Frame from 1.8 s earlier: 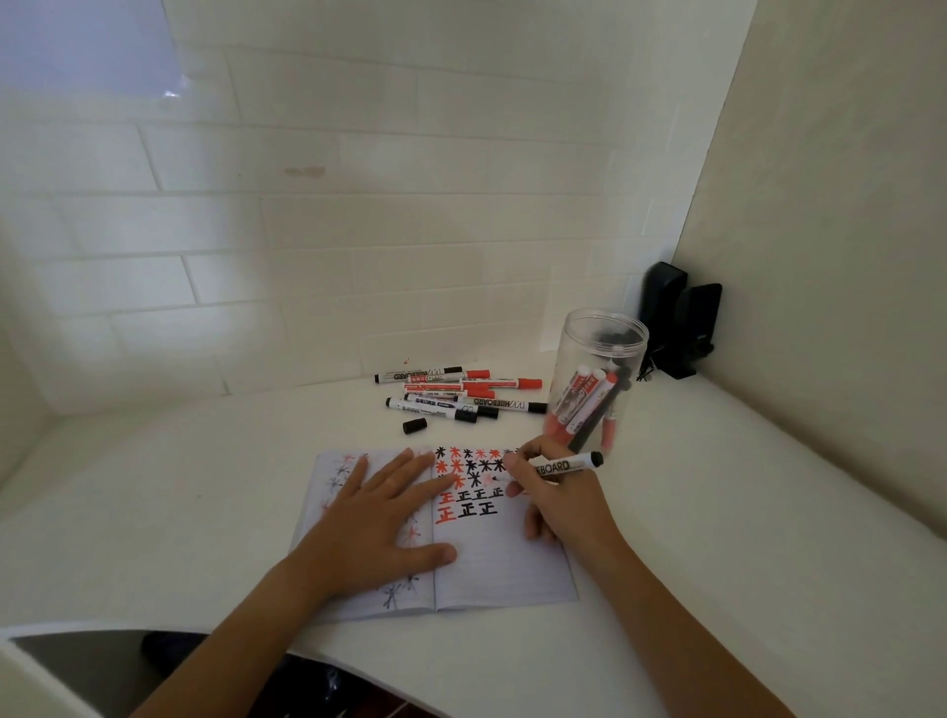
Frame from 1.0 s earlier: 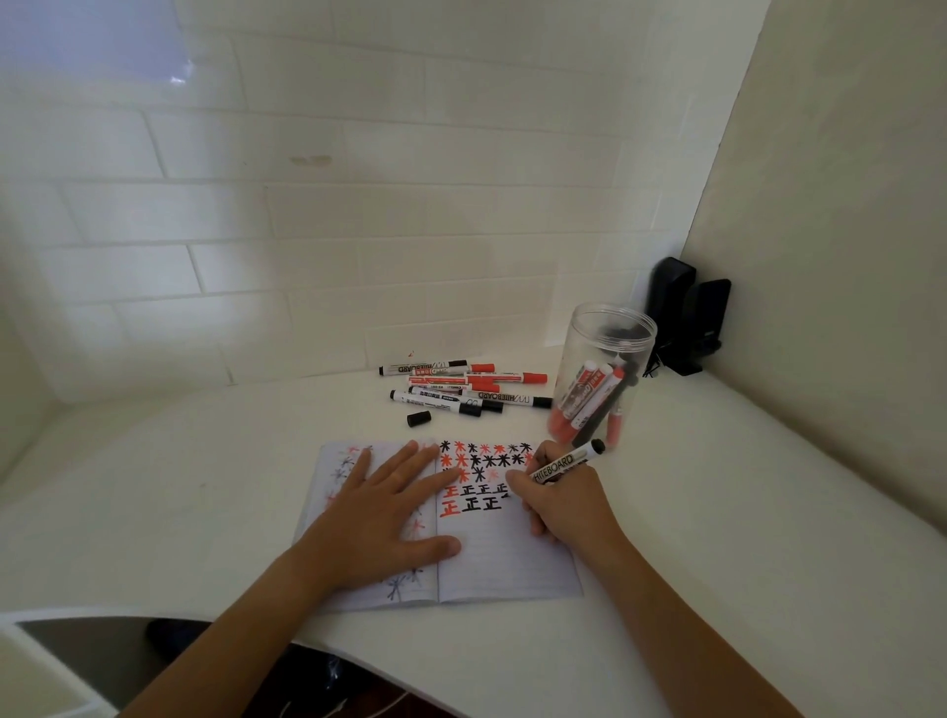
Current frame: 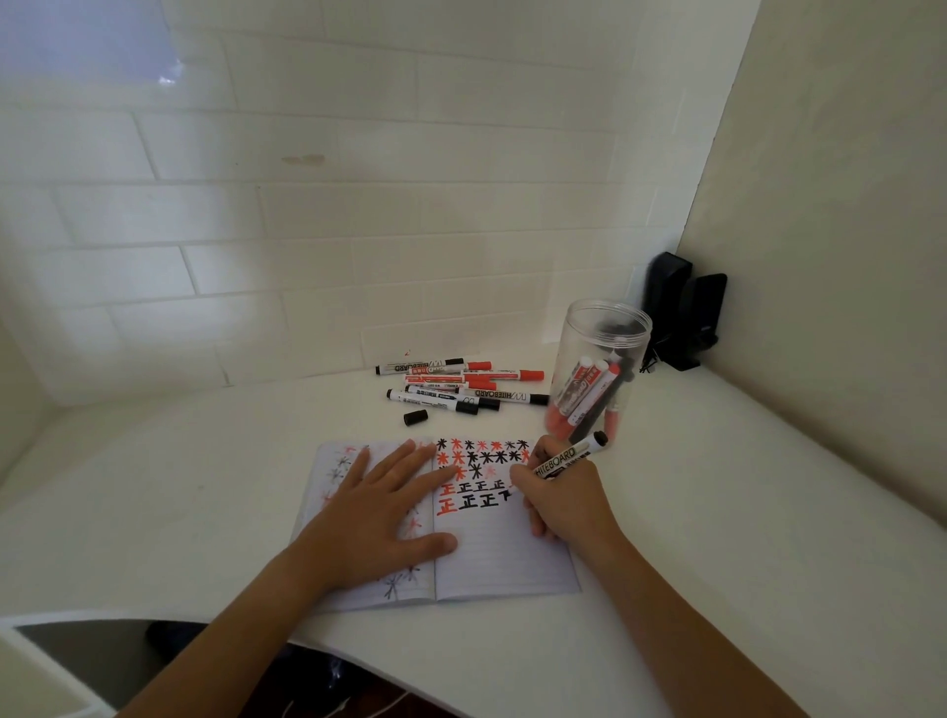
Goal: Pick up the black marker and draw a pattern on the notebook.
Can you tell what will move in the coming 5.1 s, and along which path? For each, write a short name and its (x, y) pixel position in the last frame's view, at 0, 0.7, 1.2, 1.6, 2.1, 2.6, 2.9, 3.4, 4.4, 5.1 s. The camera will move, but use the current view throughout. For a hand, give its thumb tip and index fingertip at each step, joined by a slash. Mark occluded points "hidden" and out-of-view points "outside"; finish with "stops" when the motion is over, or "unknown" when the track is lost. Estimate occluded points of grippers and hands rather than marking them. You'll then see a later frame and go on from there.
white marker with black end: (562, 462) (550, 465) (556, 459) (566, 454) (550, 457) (530, 464) (525, 467) (513, 472) (492, 475) (496, 442)
black marker cap: (416, 417) (416, 417) (416, 417) (416, 417) (439, 430) (448, 464) (454, 469) (451, 470) (445, 464) (443, 429)
left hand: (453, 535)/(457, 462) (454, 535)/(457, 461) (451, 528)/(456, 462) (412, 420)/(414, 397) (439, 438)/(446, 430) (450, 471)/(458, 460) (458, 476)/(466, 461) (457, 476)/(467, 464) (447, 459)/(452, 466) (449, 456)/(448, 405)
right hand: (519, 472)/(536, 481) (509, 480)/(526, 485) (519, 477)/(536, 479) (524, 466)/(536, 476) (487, 460)/(508, 468) (497, 455)/(506, 460) (491, 461)/(500, 463) (481, 471)/(490, 469) (486, 483)/(491, 472) (517, 450)/(518, 429)

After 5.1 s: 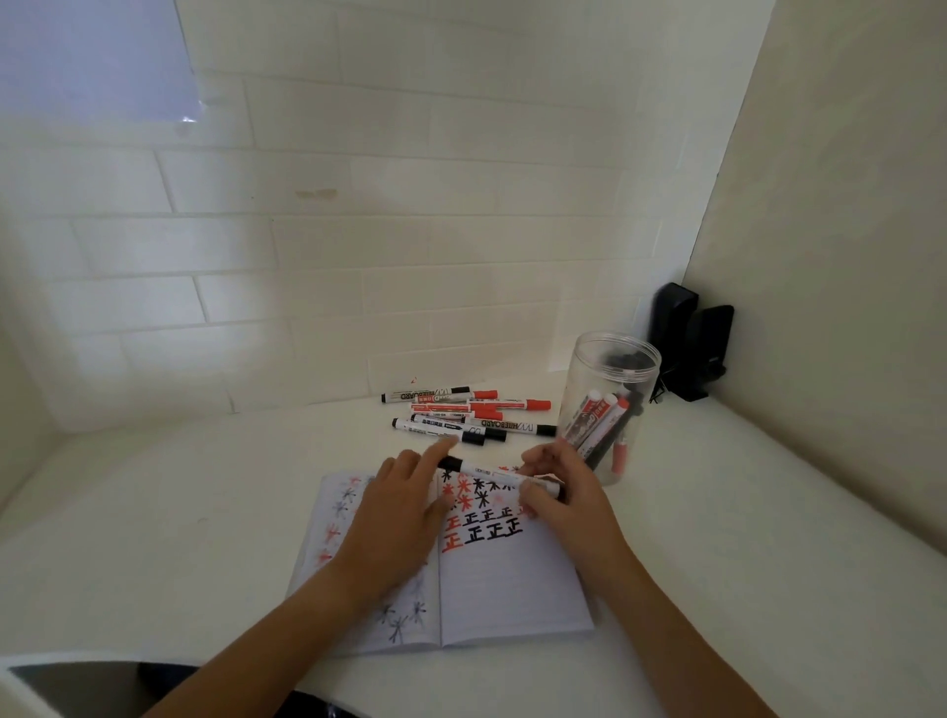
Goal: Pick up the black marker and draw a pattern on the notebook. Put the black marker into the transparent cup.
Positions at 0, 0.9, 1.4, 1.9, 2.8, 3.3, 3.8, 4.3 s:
white marker with black end: (503, 477) (627, 305) (582, 411) (578, 419) stops
black marker cap: (450, 463) (588, 346) hidden hidden hidden hidden hidden hidden
white marker with black end: (438, 431) (438, 431) (438, 431) (438, 431) (452, 442) (479, 506) (476, 523) (502, 497)
black marker cap: (473, 438) (473, 438) (473, 438) (473, 438) (423, 486) (437, 504) (449, 516) (428, 492)
left hand: (454, 490)/(455, 438) (448, 525)/(449, 468) (448, 524)/(447, 468) (448, 522)/(446, 467) (435, 490)/(435, 484) (436, 500)/(436, 507) (431, 526)/(441, 528) (422, 496)/(432, 486)
right hand: (525, 485)/(526, 464) (656, 279)/(672, 253) (569, 356)/(596, 384) (473, 420)/(469, 416) (435, 467)/(435, 459) (478, 507)/(482, 503) (454, 532)/(457, 512) (498, 509)/(493, 469)

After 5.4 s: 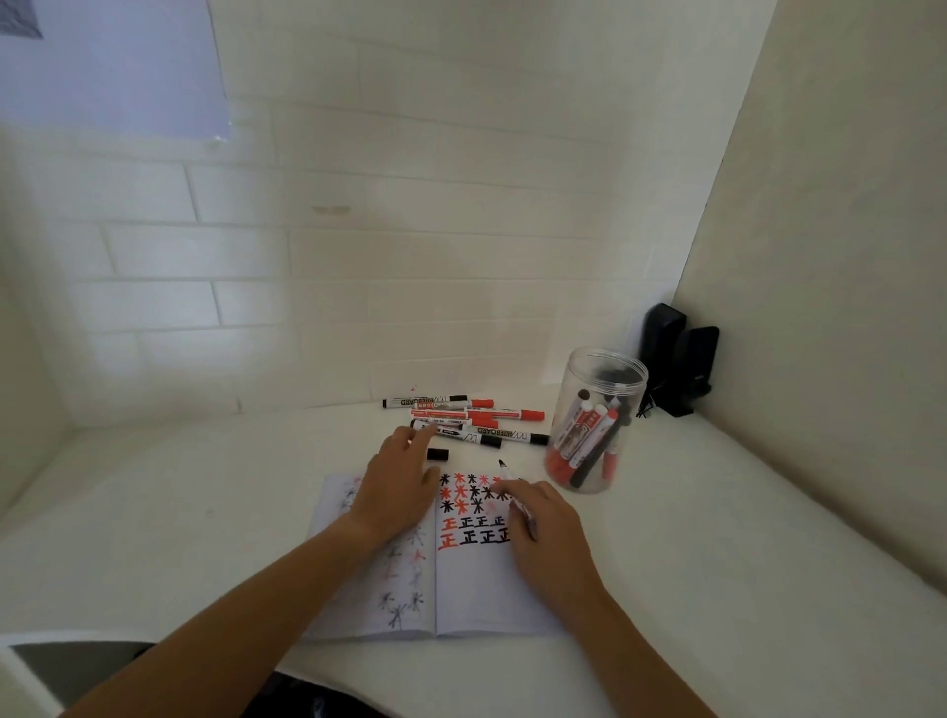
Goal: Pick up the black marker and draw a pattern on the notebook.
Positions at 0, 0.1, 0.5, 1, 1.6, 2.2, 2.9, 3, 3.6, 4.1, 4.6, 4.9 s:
white marker with black end: (519, 499) (530, 497) (530, 486) (571, 497) (568, 505) (569, 506) (567, 505) (568, 505) (573, 503) (577, 501) (569, 502) (565, 503)
black marker cap: (438, 454) (437, 455) (437, 455) (437, 455) (437, 455) (437, 455) (437, 455) (437, 455) (437, 455) (437, 455) (436, 446) (452, 485)
left hand: (436, 464)/(433, 424) (449, 488)/(444, 444) (450, 547)/(446, 487) (457, 565)/(447, 488) (457, 566)/(447, 488) (457, 565)/(446, 487) (456, 564)/(447, 488) (456, 564)/(447, 488) (456, 563)/(446, 488) (444, 485)/(439, 457) (429, 447)/(437, 439) (454, 489)/(463, 471)
right hand: (515, 504)/(495, 481) (519, 499)/(503, 475) (529, 489)/(519, 475) (532, 496)/(531, 512) (531, 513)/(539, 534) (536, 521)/(542, 536) (533, 518)/(540, 535) (533, 521)/(543, 534) (539, 521)/(552, 535) (540, 507)/(549, 524) (533, 505)/(540, 520) (525, 500)/(529, 501)

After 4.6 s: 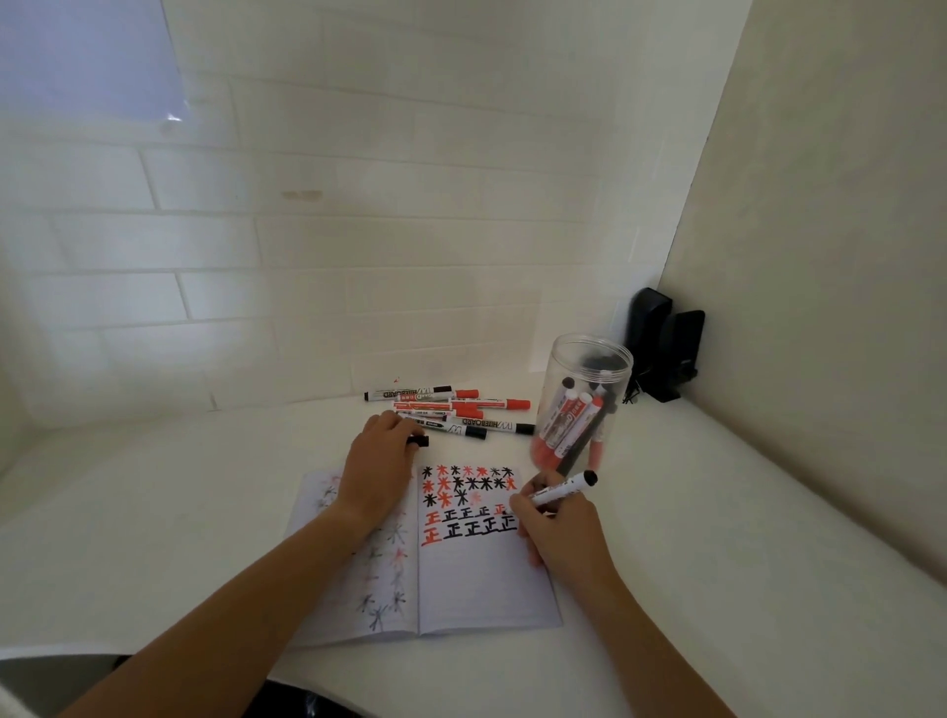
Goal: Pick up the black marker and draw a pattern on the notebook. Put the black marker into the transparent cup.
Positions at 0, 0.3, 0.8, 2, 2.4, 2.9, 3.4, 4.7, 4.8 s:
white marker with black end: (555, 493) (551, 494) (523, 507) (493, 514) (492, 514) (578, 366) (576, 389) (566, 418) (566, 418)
black marker cap: (419, 440) (435, 479) (443, 506) (443, 511) (444, 510) (525, 383) hidden hidden hidden
white marker with black end: (441, 426) (441, 426) (441, 426) (441, 426) (441, 426) (441, 426) (441, 426) (450, 435) (459, 452)
black marker cap: (475, 432) (475, 432) (475, 432) (475, 432) (475, 432) (475, 432) (475, 432) (434, 486) (429, 496)
left hand: (412, 440)/(420, 432) (437, 484)/(446, 465) (444, 512)/(455, 493) (434, 508)/(441, 510) (434, 507)/(442, 511) (442, 508)/(444, 470) (439, 508)/(444, 470) (444, 490)/(446, 483) (440, 490)/(438, 497)
right hand: (518, 497)/(525, 512) (510, 492)/(514, 493) (493, 503)/(492, 507) (486, 516)/(498, 519) (486, 513)/(496, 520) (603, 358)/(618, 339) (574, 352)/(582, 339) (440, 459)/(439, 453) (442, 479)/(441, 474)

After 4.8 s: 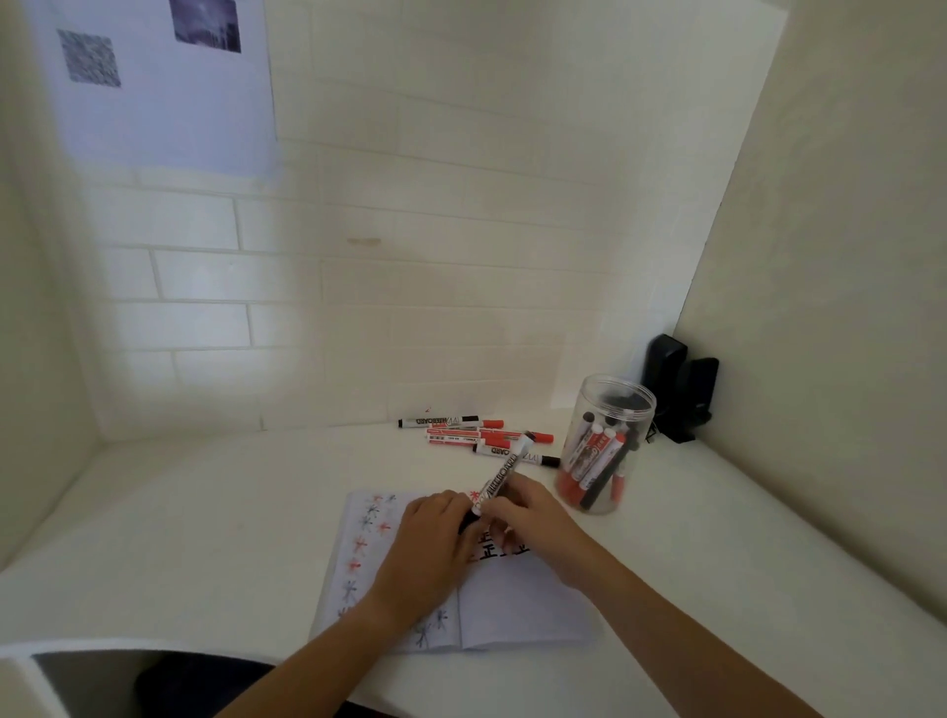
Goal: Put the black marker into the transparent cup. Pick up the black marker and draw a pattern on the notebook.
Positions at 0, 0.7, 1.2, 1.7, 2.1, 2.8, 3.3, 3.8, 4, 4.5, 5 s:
white marker with black end: (497, 480) (514, 529) (502, 532) (526, 521) (533, 520) (567, 524) (595, 522) (605, 531) stops
black marker cap: (468, 520) hidden hidden (455, 490) (472, 474) stops
left hand: (479, 514)/(477, 521) (487, 522)/(480, 536) (491, 530)/(484, 550) (460, 497)/(461, 491) (477, 474)/(475, 468) (483, 571)/(485, 516) (490, 584)/(483, 518) stops
right hand: (481, 504)/(479, 500) (523, 528)/(523, 528) (490, 546)/(491, 534) (526, 531)/(515, 503) (534, 527)/(525, 494) (574, 510)/(554, 487) (566, 521)/(560, 525) (568, 533)/(580, 547) (565, 530)/(578, 543) (570, 533)/(582, 549) (573, 535)/(583, 549)

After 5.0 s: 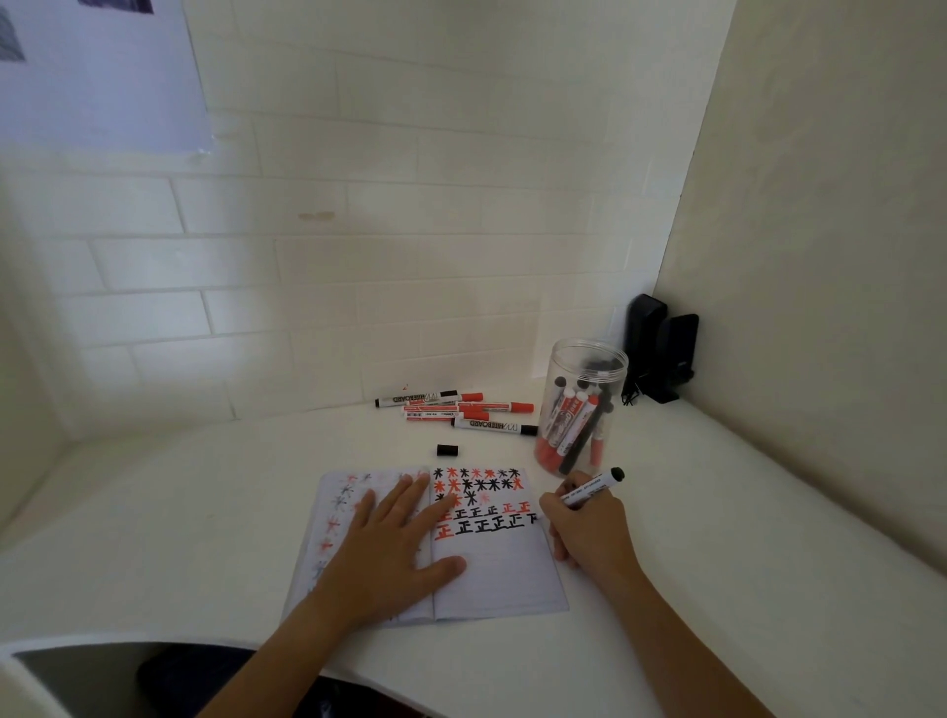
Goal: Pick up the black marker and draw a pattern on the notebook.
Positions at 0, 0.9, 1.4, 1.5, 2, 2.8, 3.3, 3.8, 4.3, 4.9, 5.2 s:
white marker with black end: (582, 493) (576, 495) (584, 491) (587, 489) (583, 490) (545, 499) (539, 502) (524, 504) (524, 505) (513, 493) (503, 512)
black marker cap: (447, 450) (447, 450) (447, 450) (447, 450) (450, 451) (451, 495) stops
left hand: (462, 557)/(454, 489) (461, 557)/(453, 490) (463, 554)/(455, 490) (460, 533)/(452, 484) (449, 450)/(450, 441) (450, 501)/(448, 490) (448, 498)/(448, 491) (442, 509)/(453, 491) (457, 513)/(460, 500) (461, 503)/(468, 495) (452, 493)/(461, 490)
right hand: (550, 501)/(560, 514) (543, 507)/(559, 518) (551, 501)/(568, 514) (553, 498)/(568, 511) (541, 486)/(552, 491) (519, 494)/(521, 496) (509, 495)/(513, 497) (503, 500)/(503, 500) (502, 498)/(507, 499) (511, 477)/(512, 478) (504, 517)/(503, 508)

